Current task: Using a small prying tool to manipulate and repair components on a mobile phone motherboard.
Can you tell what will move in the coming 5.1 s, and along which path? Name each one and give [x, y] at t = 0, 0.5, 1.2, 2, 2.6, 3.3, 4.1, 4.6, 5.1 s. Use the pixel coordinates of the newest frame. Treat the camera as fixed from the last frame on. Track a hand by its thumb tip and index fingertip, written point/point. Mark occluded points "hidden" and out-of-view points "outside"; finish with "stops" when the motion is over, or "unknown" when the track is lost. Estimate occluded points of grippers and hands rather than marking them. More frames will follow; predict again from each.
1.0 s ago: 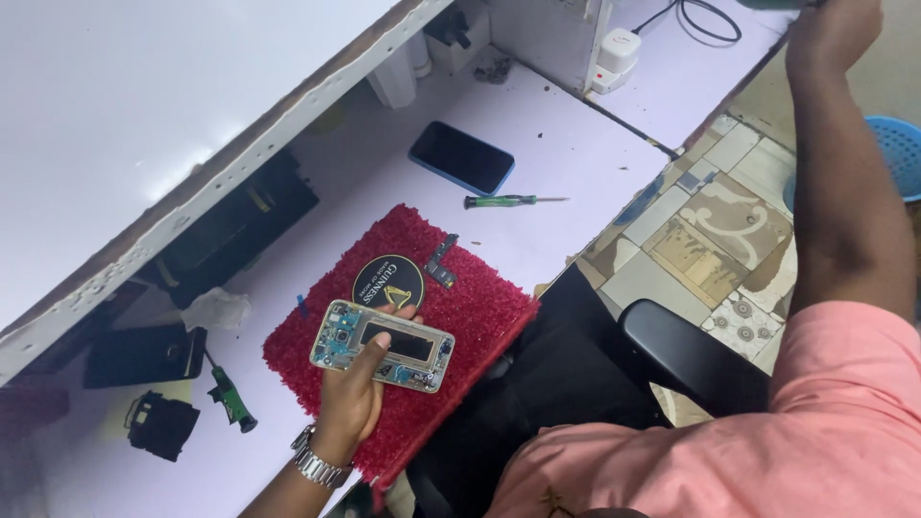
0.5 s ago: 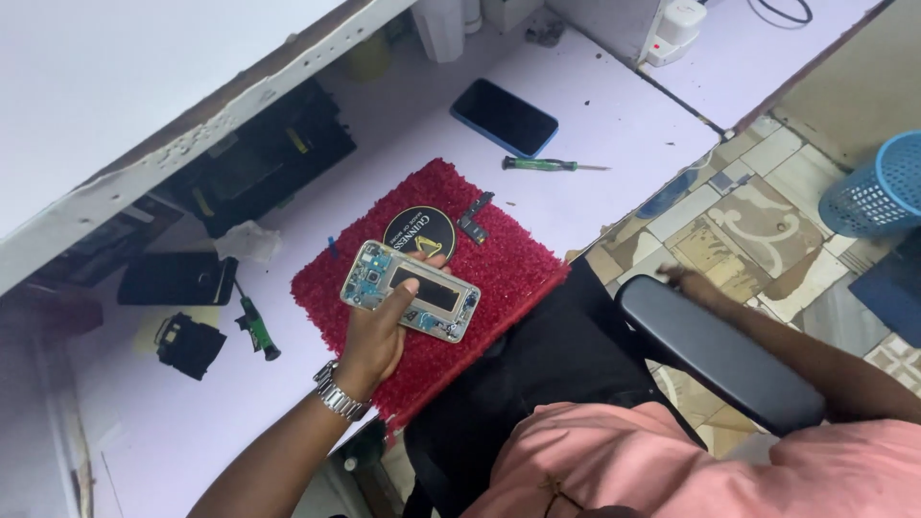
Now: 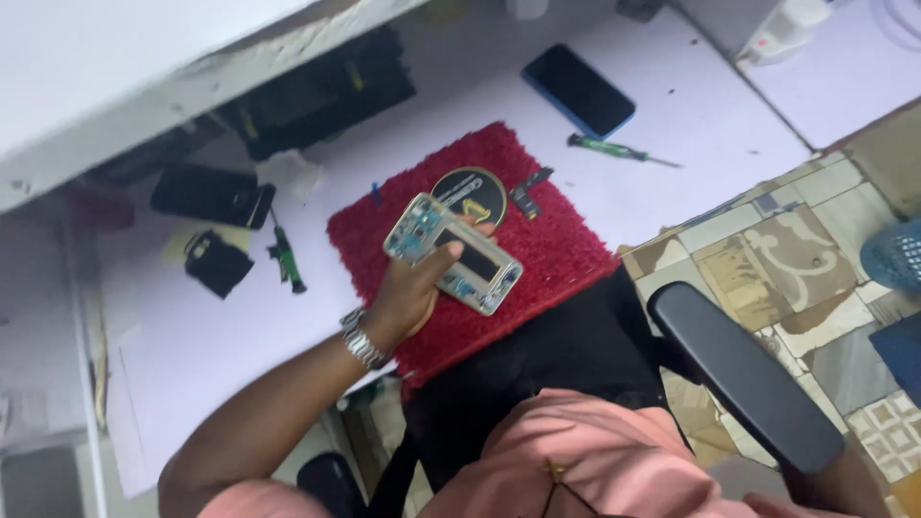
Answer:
right hand: [762, 331]/[759, 311] [700, 319]/[668, 259] [532, 265]/[508, 249] [530, 267]/[509, 244] [532, 272]/[506, 246] [523, 263]/[496, 239] [523, 265]/[498, 243] [524, 263]/[499, 241] [520, 265]/[492, 235]

